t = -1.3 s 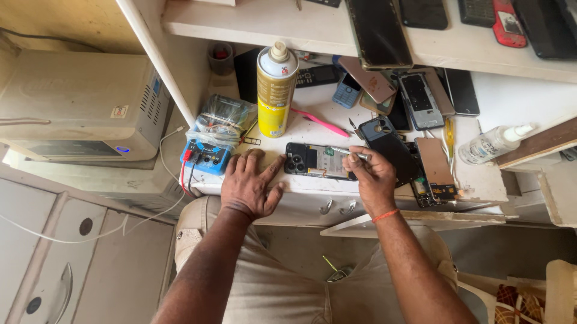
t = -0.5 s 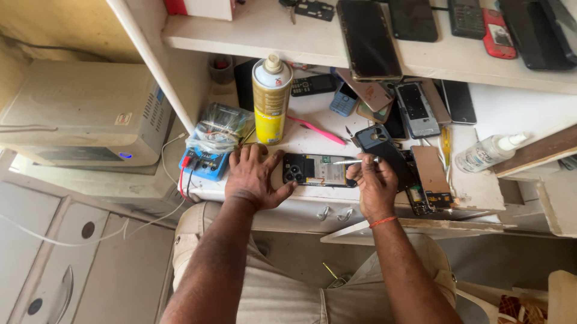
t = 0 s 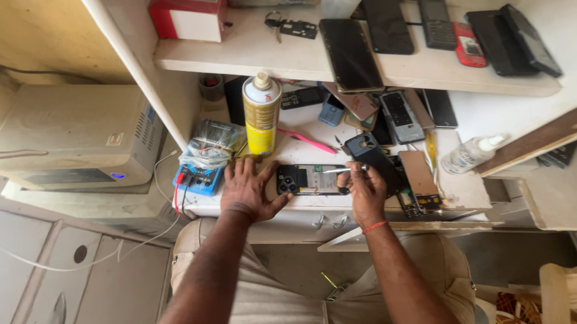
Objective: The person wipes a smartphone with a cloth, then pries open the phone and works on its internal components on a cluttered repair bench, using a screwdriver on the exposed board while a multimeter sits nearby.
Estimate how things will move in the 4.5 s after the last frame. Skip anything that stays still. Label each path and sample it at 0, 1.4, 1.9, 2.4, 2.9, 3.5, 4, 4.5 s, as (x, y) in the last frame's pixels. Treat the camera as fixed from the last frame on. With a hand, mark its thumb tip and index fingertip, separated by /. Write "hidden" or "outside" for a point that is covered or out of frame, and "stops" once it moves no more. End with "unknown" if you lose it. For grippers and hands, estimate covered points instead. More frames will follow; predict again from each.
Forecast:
small silver screwdriver: (343, 170) (337, 169) (341, 170) (322, 170) (314, 172) (305, 169) (299, 169) (296, 175)
left hand: (289, 198)/(275, 160) (330, 215)/(325, 198) (287, 197)/(270, 156) (284, 199)/(274, 164) stops
right hand: (355, 168)/(348, 167) (348, 168)/(341, 166) (354, 166)/(345, 167) (322, 169)/(323, 171) (313, 169)/(316, 170) (298, 177)/(297, 153) (307, 175)/(286, 152) (292, 177)/(287, 154)

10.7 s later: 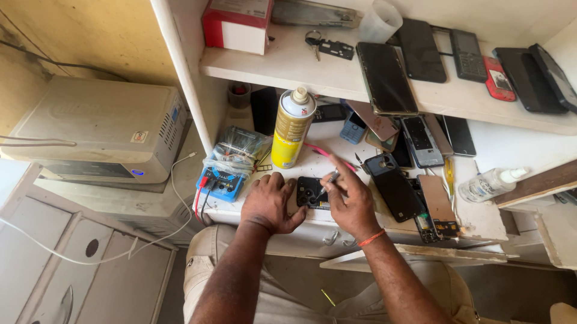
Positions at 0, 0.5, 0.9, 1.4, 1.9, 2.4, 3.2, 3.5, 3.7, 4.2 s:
small silver screwdriver: (328, 184) (329, 184) (328, 184) (328, 184) (328, 183) (329, 184) (325, 187) (323, 188) (322, 188) (316, 189)
right hand: (327, 186)/(332, 156) (325, 187)/(329, 161) (326, 186)/(328, 160) (322, 190)/(329, 160) (326, 187)/(332, 157) (328, 188)/(334, 158) (321, 193)/(328, 165) (318, 194)/(324, 166) (316, 195)/(323, 165) (305, 198)/(312, 170)

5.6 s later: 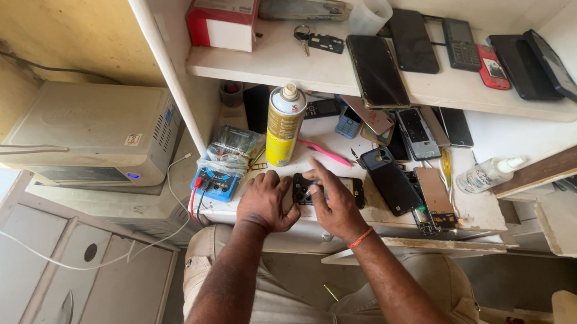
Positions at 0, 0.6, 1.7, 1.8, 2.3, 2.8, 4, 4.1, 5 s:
right hand: (311, 190)/(313, 159) (315, 188)/(319, 158) (308, 193)/(312, 183) (308, 190)/(309, 185) (311, 196)/(304, 187) (310, 193)/(309, 182) (315, 193)/(312, 186) stops

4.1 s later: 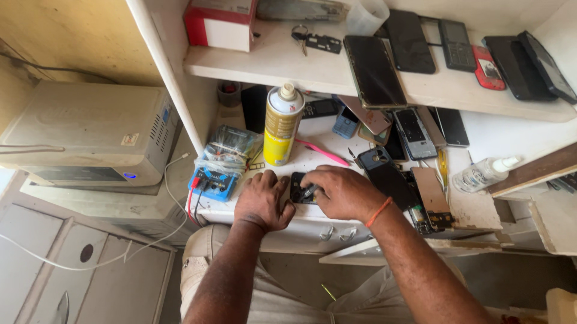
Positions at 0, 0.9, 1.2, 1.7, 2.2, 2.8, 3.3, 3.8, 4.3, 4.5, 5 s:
small silver screwdriver: (309, 190) (307, 187) (304, 187) hidden hidden hidden hidden (301, 172) (301, 177) stops
left hand: (290, 205)/(284, 179) (290, 205)/(285, 181) (291, 205)/(285, 181) (291, 205)/(288, 181) (291, 203)/(289, 181) (292, 204)/(287, 191) (292, 205)/(289, 180) stops
right hand: (314, 195)/(306, 186) (311, 190)/(306, 187) (309, 190)/(305, 187) (300, 182)/(319, 184) (297, 188)/(309, 186) (292, 182)/(297, 180) (300, 185)/(298, 179) (297, 183)/(292, 163) (294, 183)/(294, 158) (297, 181)/(293, 154) (291, 189)/(289, 158)

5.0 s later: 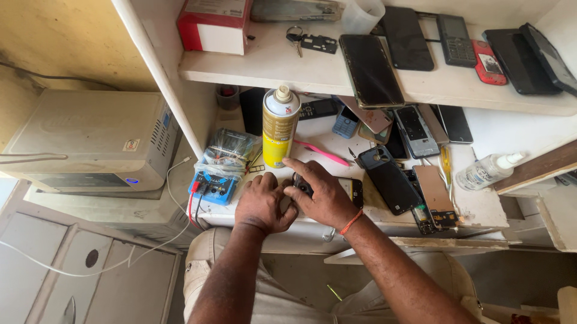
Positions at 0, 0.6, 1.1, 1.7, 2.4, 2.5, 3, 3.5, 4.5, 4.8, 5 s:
small silver screwdriver: (298, 180) (300, 178) (299, 179) (300, 178) (298, 179) (298, 179) (299, 179) (304, 176) (309, 166) (311, 164) (316, 160)
right hand: (291, 191)/(288, 159) (295, 186)/(293, 151) (294, 187)/(292, 155) (296, 186)/(297, 152) (295, 186)/(292, 154) (294, 189)/(292, 155) (294, 189)/(291, 159) (303, 184)/(309, 151) (303, 174)/(312, 146) (304, 171)/(313, 145) (308, 168)/(318, 141)

